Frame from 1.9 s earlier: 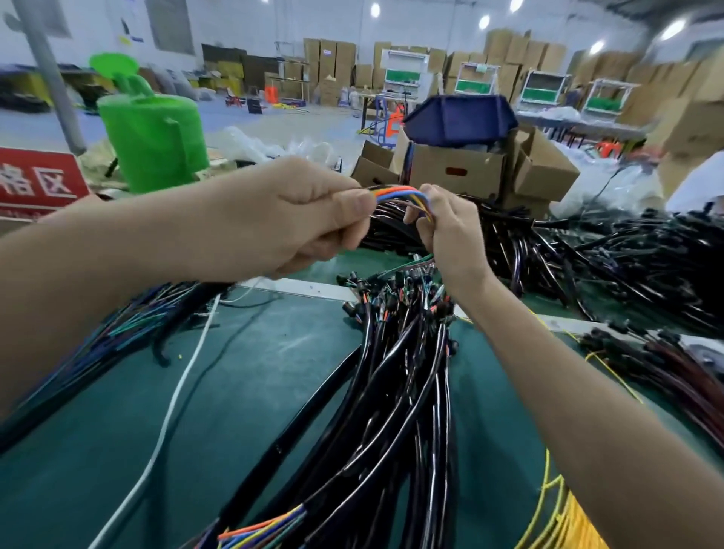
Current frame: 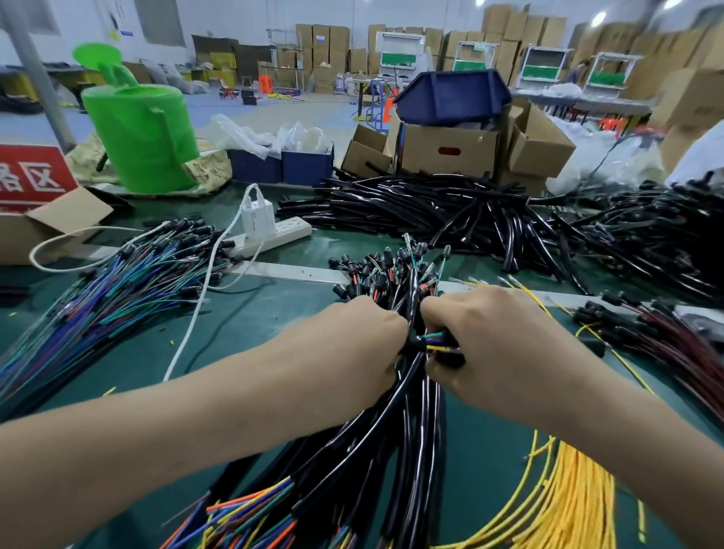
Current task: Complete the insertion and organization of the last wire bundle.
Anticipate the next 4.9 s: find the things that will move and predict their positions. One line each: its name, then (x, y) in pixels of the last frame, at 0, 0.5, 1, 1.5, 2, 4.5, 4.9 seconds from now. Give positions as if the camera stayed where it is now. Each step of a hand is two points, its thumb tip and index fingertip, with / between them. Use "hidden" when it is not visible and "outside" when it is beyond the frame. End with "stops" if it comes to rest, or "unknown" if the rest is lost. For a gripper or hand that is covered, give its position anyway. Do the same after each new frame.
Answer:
black-sleeved wire harness: (409, 342) (348, 399) (397, 389) (425, 394) stops
blue, green and purple wire bundle: hidden hidden hidden hidden (106, 301) (395, 273) (429, 315)
right hand: (428, 360)/(451, 348) (461, 372)/(451, 361) (391, 271)/(378, 242) (368, 315)/(362, 292) (368, 315)/(360, 295) (463, 115)/(451, 159) (552, 363)/(566, 357)

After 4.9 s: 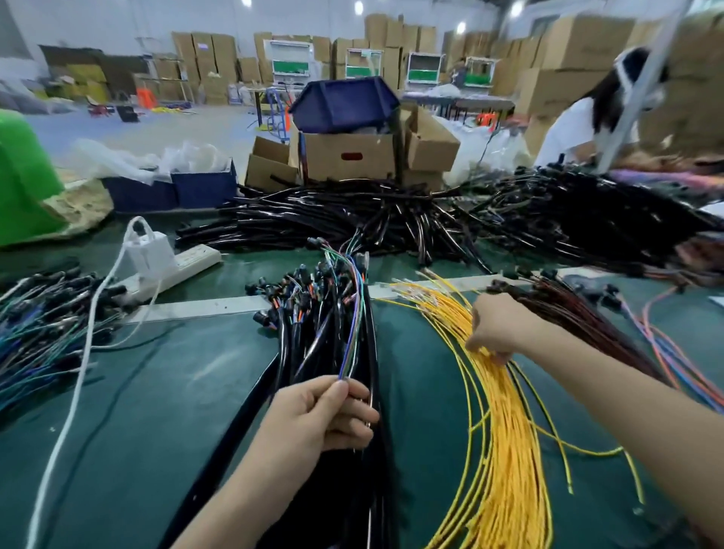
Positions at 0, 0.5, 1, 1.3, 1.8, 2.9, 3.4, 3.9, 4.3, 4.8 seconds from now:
blue, green and purple wire bundle: (354, 328) (348, 330) (345, 331) (345, 325) (342, 329) (351, 323) (343, 317) (331, 316) (325, 331) (302, 358)
single yellow wire: hidden (495, 357) (507, 345) (509, 309) (422, 249) (328, 288) (318, 289) (302, 290) (309, 299) (284, 288)
red and black wire pair with connector: hidden hidden hidden hidden hidden (578, 313) (472, 288) (309, 248) (335, 354) (308, 363)
left hand: (342, 382)/(365, 399) (338, 383)/(362, 393) (335, 383)/(360, 395) (334, 383)/(360, 394) (329, 380)/(360, 393) (336, 387)/(351, 399) (333, 387)/(346, 399) (323, 379)/(335, 391) (330, 386)/(351, 394) (312, 369)/(320, 383)
right hand: (473, 345)/(484, 337) (481, 356)/(493, 350) (507, 345)/(501, 333) (515, 302)/(509, 304) (440, 170)/(419, 190) (520, 297)/(524, 293) (495, 1)/(487, 5) (321, 217)/(310, 208) (350, 266)/(333, 267) (300, 280)/(298, 297)

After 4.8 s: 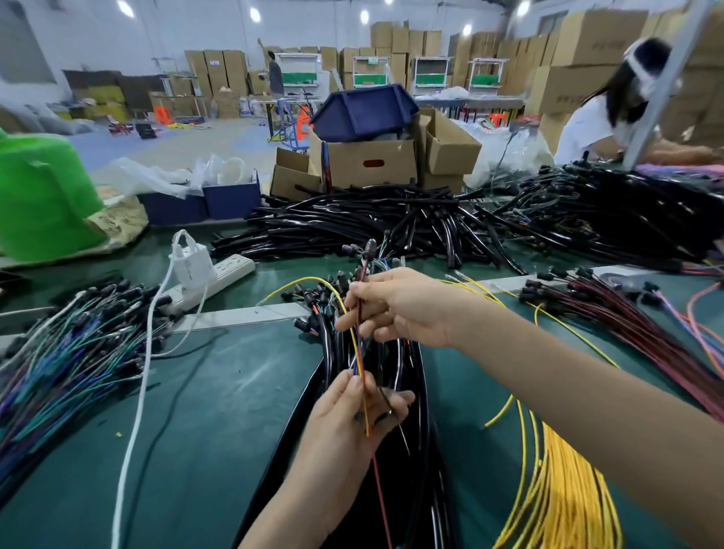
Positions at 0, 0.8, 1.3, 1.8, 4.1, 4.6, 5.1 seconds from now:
blue, green and purple wire bundle: (356, 362) (371, 327) (388, 323) (392, 327) (382, 313) (379, 331) (372, 353)
single yellow wire: (336, 294) (348, 302) (368, 311) (374, 310) (346, 302) (356, 311) (358, 313)
red and black wire pair with connector: (362, 368) (368, 354) (384, 348) (389, 351) (390, 373) (386, 354) (382, 376)
orange and blue wire pair with connector: hidden outside outside outside (279, 451) (247, 155) (412, 243)
left hand: (366, 373)/(377, 387) (363, 376)/(381, 390) (377, 389)/(402, 401) (379, 391)/(402, 405) (392, 388)/(400, 409) (385, 387)/(395, 403) (390, 389)/(394, 400)
right hand: (348, 286)/(349, 303) (410, 245)/(418, 246) (714, 331)/(719, 335) outside (289, 360)/(282, 361) (319, 151)/(322, 158) (371, 299)/(384, 285)

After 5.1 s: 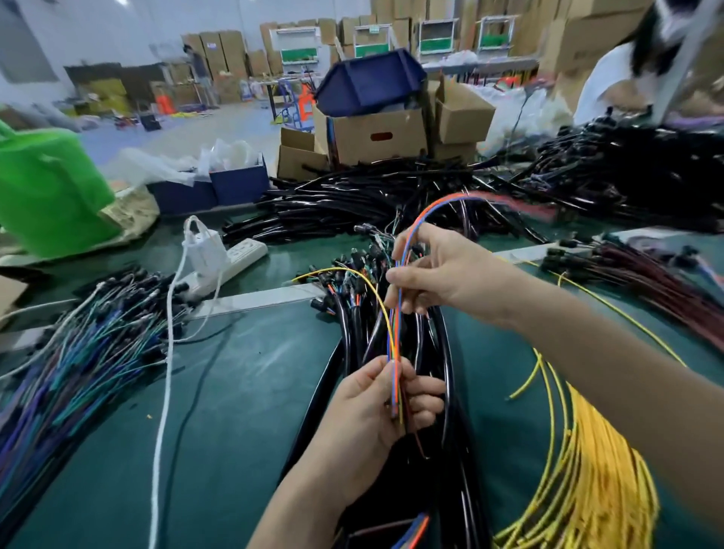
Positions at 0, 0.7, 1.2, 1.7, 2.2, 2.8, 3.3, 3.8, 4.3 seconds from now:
blue, green and purple wire bundle: (390, 328) (400, 320) (423, 299) (445, 289) (445, 291) (443, 300) (439, 301) (443, 299) (495, 300)
single yellow wire: (373, 289) (380, 289) (435, 260) (459, 257) (452, 262) (447, 265) (435, 267) (438, 267) (483, 287)
red and black wire pair with connector: (402, 351) (406, 348) (428, 302) (451, 287) (456, 287) (457, 292) (451, 292) hidden hidden
orange and blue wire pair with connector: (428, 211) (407, 269) (480, 259) (511, 266) (514, 275) (524, 287) (513, 290) (426, 339) (559, 356)
left hand: (410, 363)/(415, 374) (413, 368)/(438, 369) (383, 351)/(386, 334) (358, 342)/(374, 335) (367, 347)/(374, 343) (381, 353)/(372, 349) (382, 361)/(390, 357) (363, 340)/(372, 341) (413, 348)/(418, 351)
right hand: (386, 274)/(399, 259) (382, 328)/(393, 347) (409, 305)/(413, 302) (436, 290)/(436, 286) (427, 297)/(430, 295) (413, 314)/(415, 313) (399, 329)/(403, 328) (423, 293)/(432, 332) (426, 353)/(420, 342)

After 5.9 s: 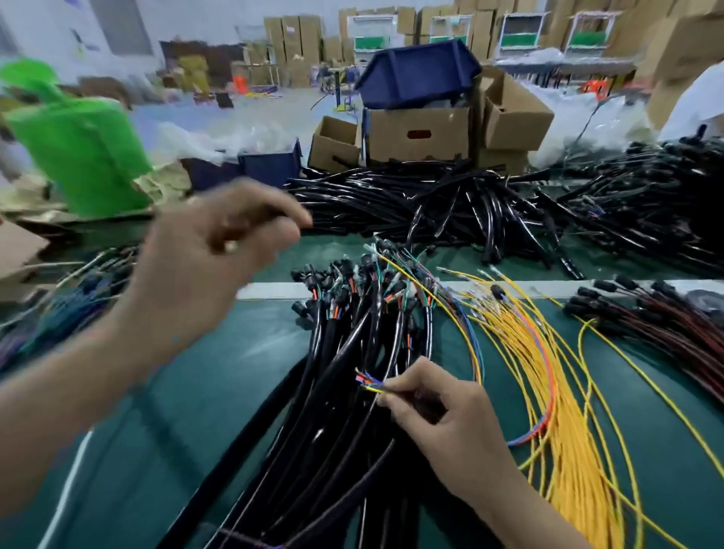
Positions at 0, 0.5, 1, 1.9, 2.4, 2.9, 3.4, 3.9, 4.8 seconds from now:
blue, green and purple wire bundle: (472, 345) (439, 345) (430, 350) (436, 364) (439, 371) (437, 362) (438, 362) (440, 365) (450, 377)
single yellow wire: (462, 328) (425, 318) (417, 330) (428, 338) (434, 340) (429, 337) (429, 335) (432, 335) (446, 347)
orange and blue wire pair with connector: (547, 413) (516, 404) (504, 404) (506, 417) (508, 417) (504, 410) (505, 408) (503, 405) (512, 412)
black plastic sleeve tube: (255, 221) (193, 427) (198, 421) (195, 430) (200, 431) (198, 430) (198, 432) (197, 435) (197, 452)
left hand: (304, 243)/(311, 237) (337, 402)/(339, 385) (346, 422)/(356, 398) (353, 426)/(367, 398) (352, 422)/(363, 403) (347, 432)/(355, 417) (347, 429)/(347, 414) (347, 418)/(349, 408) (352, 431)/(370, 415)
right hand: (378, 398)/(385, 400) (372, 413)/(370, 404) (372, 415)/(368, 421) (362, 418)/(372, 408) (352, 421)/(371, 424) (350, 428)/(354, 429) (360, 430)/(349, 421) (360, 424)/(352, 424) (361, 433)/(372, 435)

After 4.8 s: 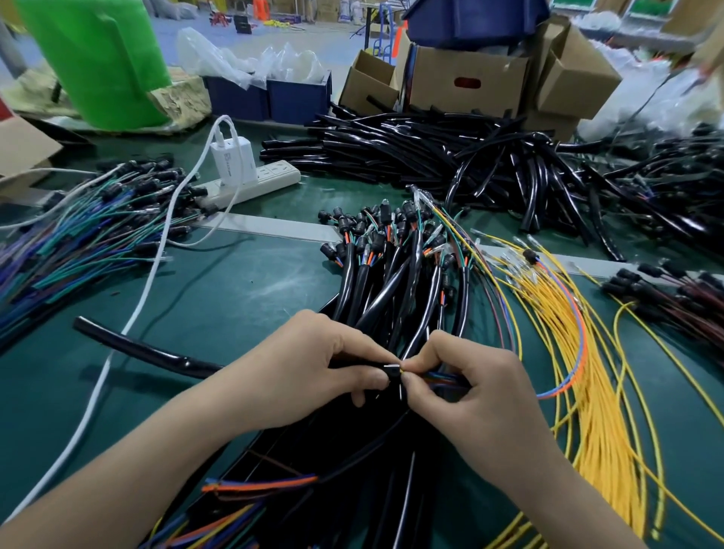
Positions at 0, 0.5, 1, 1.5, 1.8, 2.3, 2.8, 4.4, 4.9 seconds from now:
blue, green and purple wire bundle: (506, 334) (500, 329) (428, 301) (376, 224) (346, 204) (336, 216) (341, 248) (417, 345) (396, 309)
single yellow wire: (506, 303) (502, 300) (420, 307) (355, 217) (330, 195) hidden hidden hidden hidden
red and black wire pair with connector: (498, 328) (451, 315) (406, 302) hidden hidden hidden hidden hidden hidden
orange and blue wire pair with connector: (574, 376) (567, 368) (423, 307) (365, 228) (335, 207) (338, 234) (340, 259) hidden hidden
black plastic sleeve tube: (232, 374) (232, 353) (174, 337) (84, 272) (112, 266) (159, 286) (73, 300) (363, 403) (368, 376)
left hand: (389, 375)/(410, 363) (403, 374)/(410, 379) (385, 305)/(370, 329) (300, 212)/(299, 260) (302, 192)/(291, 249) (323, 229)/(301, 275) (260, 267)/(223, 308) outside (27, 303)/outside
right hand: (402, 377)/(413, 381) (415, 368)/(418, 335) (429, 258)/(433, 281) (390, 163)/(394, 178) (337, 111)/(324, 177) (300, 104)/(313, 170) (320, 297)/(375, 268) (421, 320)/(415, 285) (333, 388)/(320, 371)

